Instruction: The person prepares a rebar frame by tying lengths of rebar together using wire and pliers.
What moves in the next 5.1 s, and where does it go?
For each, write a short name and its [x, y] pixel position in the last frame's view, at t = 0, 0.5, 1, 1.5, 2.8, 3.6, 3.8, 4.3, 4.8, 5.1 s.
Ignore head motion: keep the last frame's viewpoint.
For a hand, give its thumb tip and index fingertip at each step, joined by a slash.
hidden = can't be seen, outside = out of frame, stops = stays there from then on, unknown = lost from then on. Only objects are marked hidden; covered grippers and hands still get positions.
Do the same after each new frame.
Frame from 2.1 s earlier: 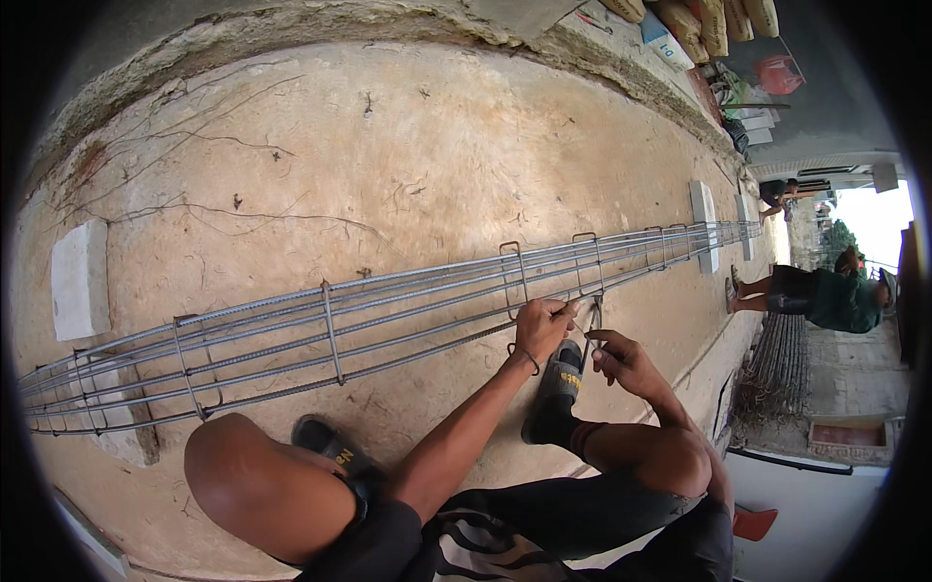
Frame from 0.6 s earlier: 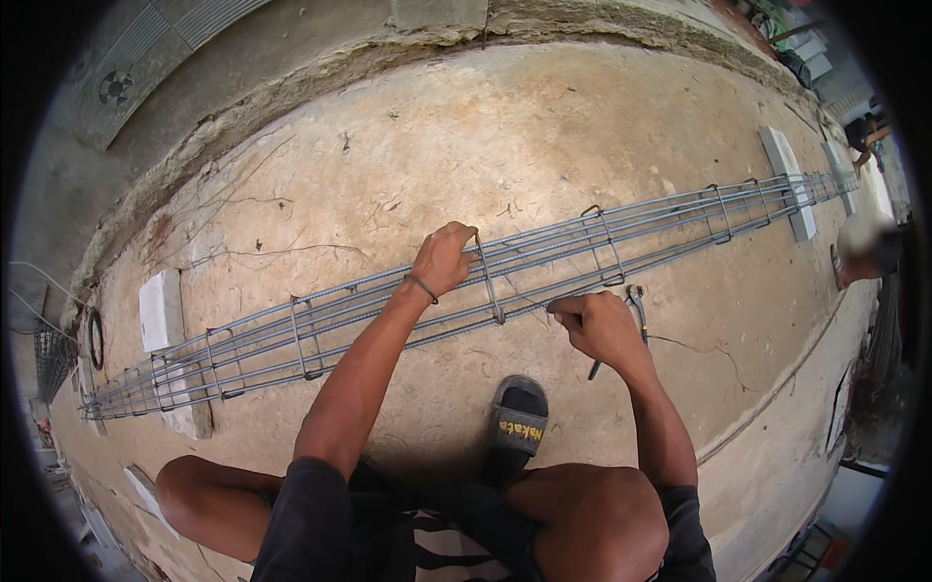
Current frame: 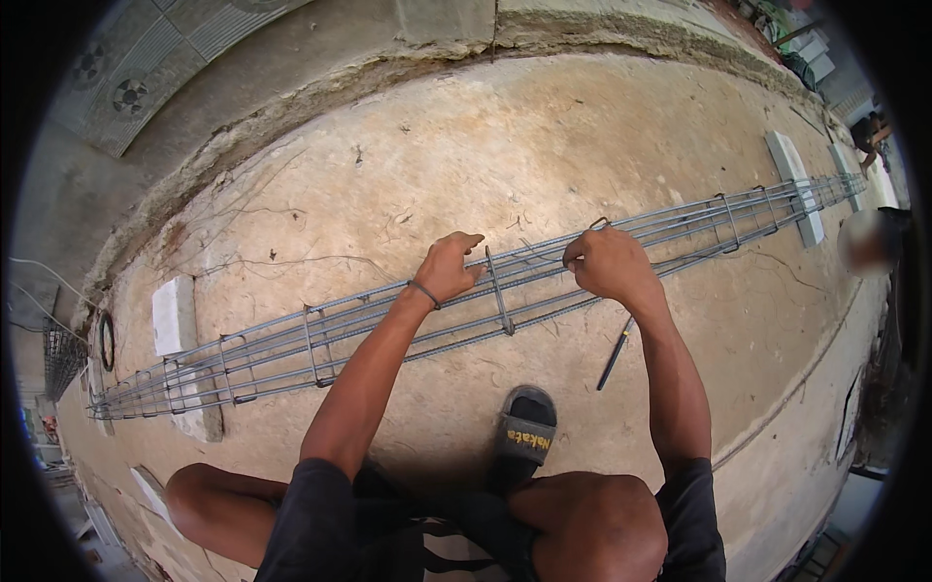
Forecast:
length of thin tie wire: [655, 269] [598, 310] [606, 319] [615, 261] [611, 346] [613, 342] [615, 339] [615, 339] [609, 344] [618, 343]
left hand: [481, 267]/[482, 239] [492, 244]/[484, 251] [489, 225]/[487, 226] [484, 226]/[481, 217] [478, 208]/[481, 218] [464, 291]/[470, 281] [458, 312]/[466, 291] [473, 277]/[475, 255] [468, 271]/[476, 261] [481, 249]/[486, 235]
right hand: [586, 261]/[574, 259] [513, 273]/[515, 275] [510, 280]/[510, 277] [564, 233]/[556, 228] [500, 279]/[503, 273] [487, 260]/[507, 272] [488, 257]/[506, 272] [480, 259]/[507, 275] [481, 262]/[505, 276] [486, 271]/[501, 270]

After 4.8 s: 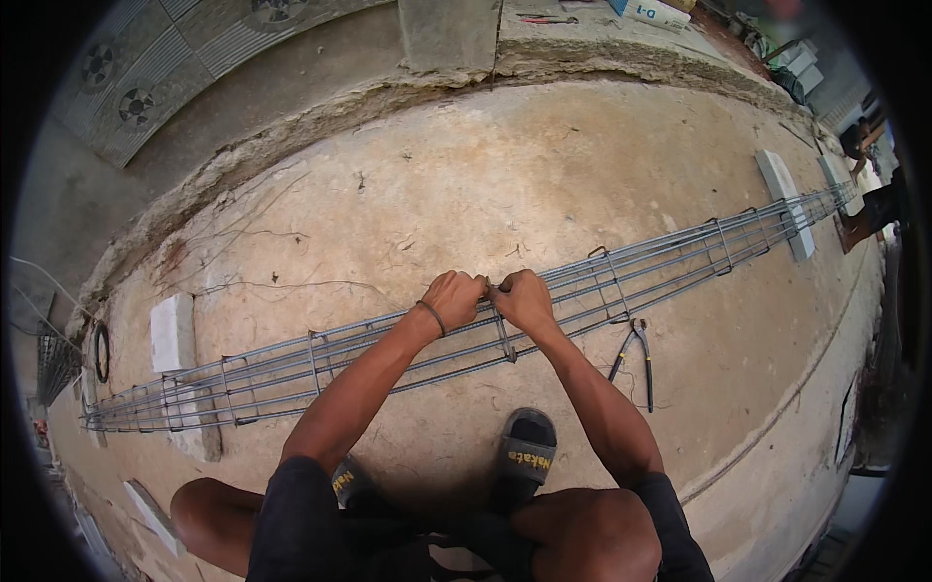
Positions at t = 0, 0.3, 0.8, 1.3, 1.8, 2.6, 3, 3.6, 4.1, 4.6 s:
length of thin tie wire: [609, 367] [617, 366] [594, 216] [526, 197] [515, 195] [495, 207] stops
left hand: [473, 299]/[480, 289] [485, 277]/[490, 263] [485, 266]/[471, 250] [487, 271]/[471, 261] [485, 270]/[486, 272] [493, 268]/[486, 260] [479, 308]/[456, 289] [492, 303]/[475, 290] [492, 300]/[487, 279] [490, 306]/[487, 293]
right hand: [486, 290]/[508, 304] [490, 299]/[504, 297] [508, 281]/[509, 271] [501, 268]/[503, 260] [492, 273]/[491, 263] [509, 304]/[498, 278] [510, 298]/[491, 276] [510, 294]/[500, 286] [513, 296]/[504, 291] [508, 298]/[497, 286]

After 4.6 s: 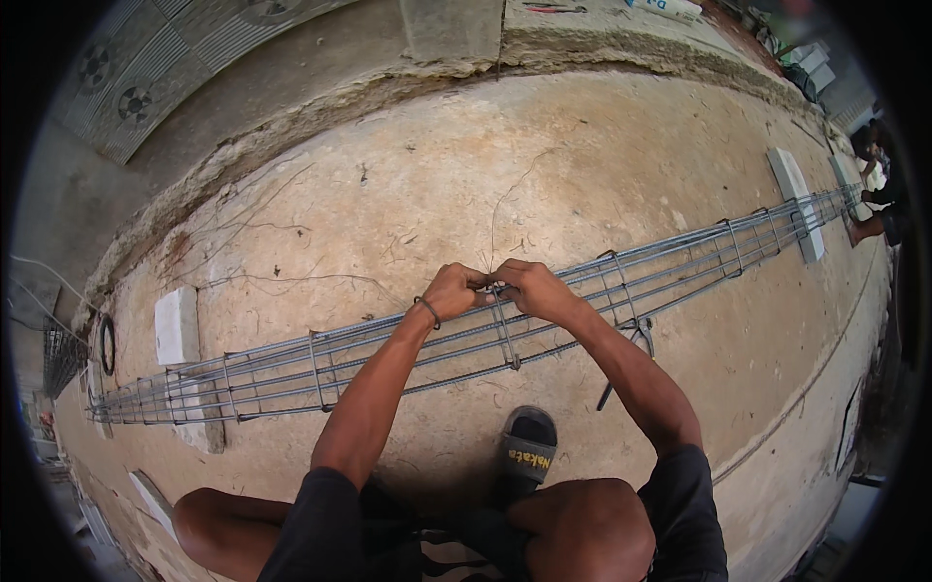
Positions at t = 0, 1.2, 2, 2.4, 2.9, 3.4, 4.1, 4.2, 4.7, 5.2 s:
length of thin tie wire: [495, 208] [436, 214] [441, 199] [417, 210] [452, 205] [528, 169] [510, 187] [498, 189] [480, 192] [453, 203]
left hand: [490, 302]/[488, 288] [496, 288]/[491, 286] [469, 237]/[476, 249] [448, 241]/[461, 248] [454, 246]/[465, 261] [512, 250]/[514, 261] [480, 277]/[476, 277] [480, 274]/[474, 273] [473, 283]/[467, 287] [478, 271]/[474, 275]
right hand: [508, 295]/[498, 282] [491, 266]/[494, 264] [484, 267]/[489, 266] [487, 264]/[488, 264] [491, 265]/[496, 266] [487, 264]/[493, 264] [491, 248]/[489, 252] [486, 254]/[489, 258] [476, 259]/[483, 256] [475, 261]/[475, 253]

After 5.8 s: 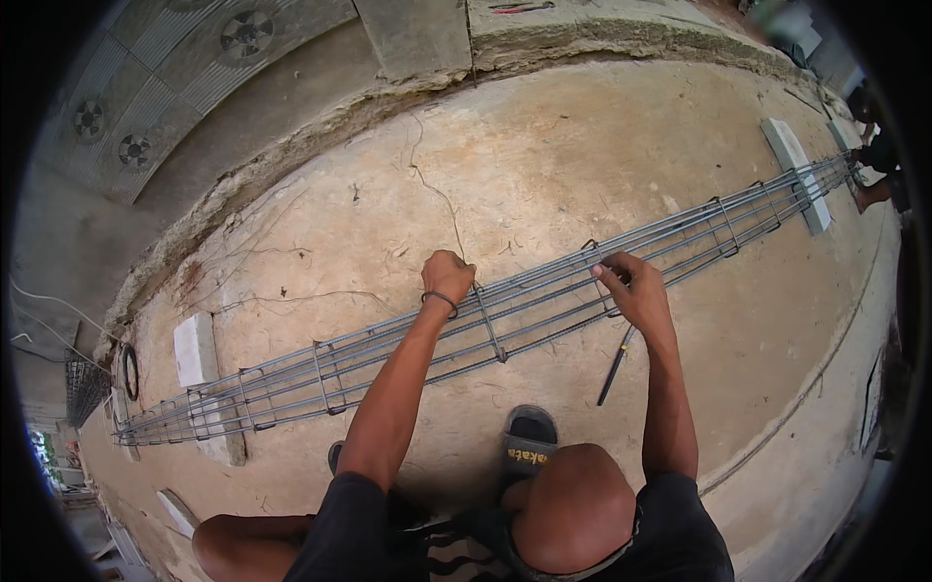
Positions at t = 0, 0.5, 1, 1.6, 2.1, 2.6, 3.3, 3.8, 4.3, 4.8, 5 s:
blue-handled pliers: [628, 346] [637, 350] [637, 360] [474, 224] [449, 217] [455, 215] [446, 213] [447, 205] [450, 208] [450, 218] [456, 217]
length of thin tie wire: [440, 192] [454, 186] [471, 186] [472, 186] [457, 181] [445, 158] [421, 178] [419, 167] [458, 143] [438, 156] [444, 155]
left hand: [472, 267]/[463, 272] [487, 296]/[477, 278] [486, 263]/[485, 269] [494, 306]/[493, 284] [479, 287]/[485, 273] [476, 267]/[470, 263] [484, 211]/[481, 225] [481, 220]/[465, 229] [487, 221]/[478, 225] [489, 241]/[474, 242] [493, 317]/[474, 278]
right hand: [592, 272]/[605, 272] [619, 366]/[649, 357] [643, 381]/[644, 369] [516, 218]/[512, 204] [485, 220]/[459, 223] [473, 220]/[464, 217] [466, 189]/[440, 166] [413, 180]/[444, 183] [447, 144]/[429, 184] [419, 182]/[443, 183] [425, 177]/[437, 191]

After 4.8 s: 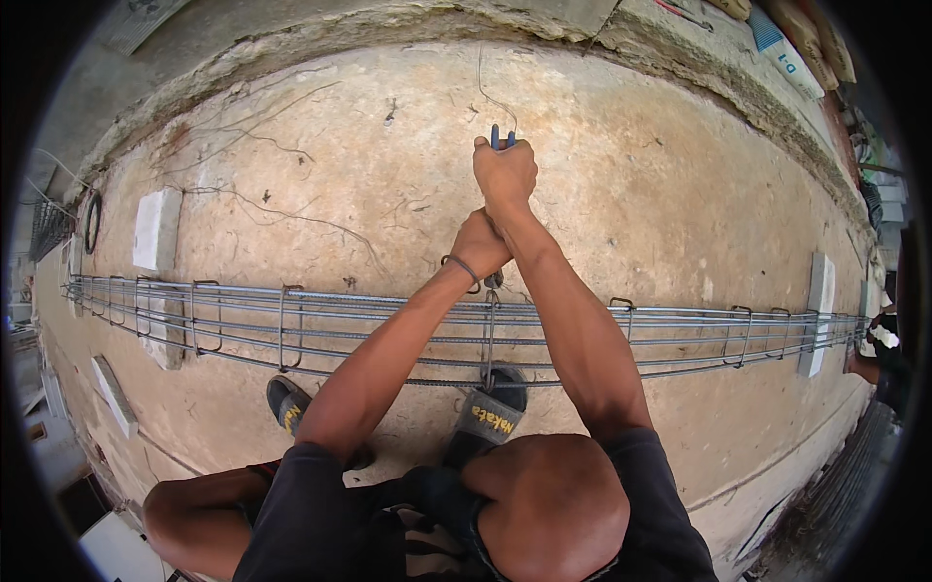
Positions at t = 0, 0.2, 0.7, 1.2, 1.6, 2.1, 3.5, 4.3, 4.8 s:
blue-handled pliers: [498, 211] [506, 214] [506, 212] [511, 207] [510, 207] [498, 213] [525, 217] [503, 215] [512, 213]
length of thin tie wire: [513, 119] [521, 120] [538, 112] [543, 122] [551, 125] [469, 115] [575, 129] [529, 117] [549, 117]
left hand: [524, 246]/[505, 232] [492, 330]/[488, 276] [476, 316]/[489, 289] [487, 285]/[493, 275] [530, 222]/[527, 231] [522, 221]/[514, 221] [468, 308]/[489, 294] [454, 320]/[477, 314] [517, 266]/[522, 230]
right hand: [476, 139]/[502, 150] [485, 136]/[491, 157] [515, 114]/[493, 153] [531, 116]/[505, 148] [528, 105]/[499, 143] [471, 121]/[482, 144] [543, 115]/[524, 148] [513, 114]/[501, 164] [526, 112]/[510, 160]

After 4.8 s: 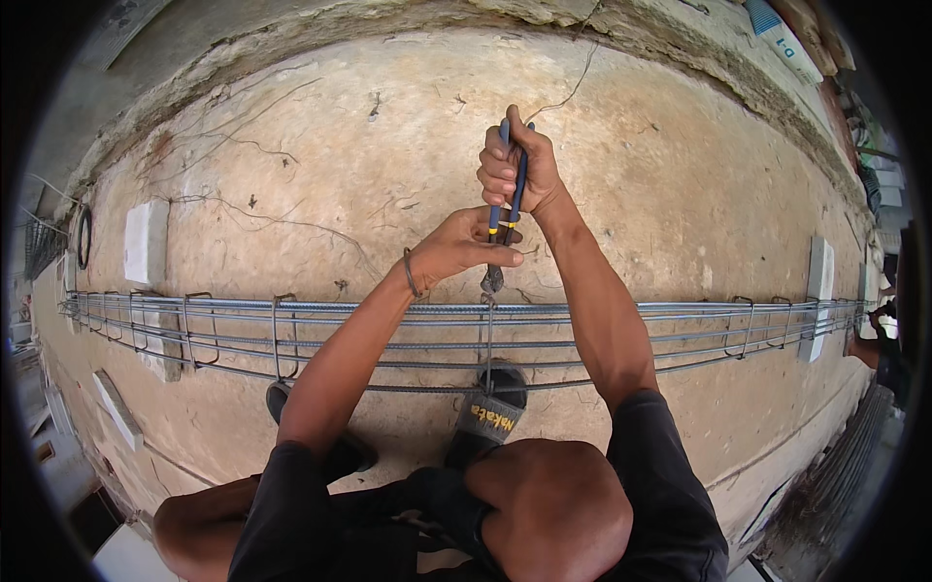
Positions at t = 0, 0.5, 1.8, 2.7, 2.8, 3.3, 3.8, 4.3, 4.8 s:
length of thin tie wire: [540, 111] [537, 110] [496, 133] [524, 140] [548, 148] [469, 133] [514, 119] [607, 144] [531, 118]
left hand: [512, 264]/[516, 227] [503, 236]/[532, 232] [467, 314]/[485, 297] [519, 233]/[523, 236] [517, 229]/[522, 231] [534, 225]/[521, 227] [530, 221]/[527, 225] [532, 216]/[528, 228] [522, 231]/[505, 232]
right hand: [516, 106]/[501, 157] [539, 120]/[499, 128] [510, 123]/[507, 157] [495, 113]/[475, 157] [509, 113]/[477, 148] [487, 133]/[530, 148] [544, 133]/[508, 154] [535, 175]/[557, 180] [475, 143]/[479, 169]

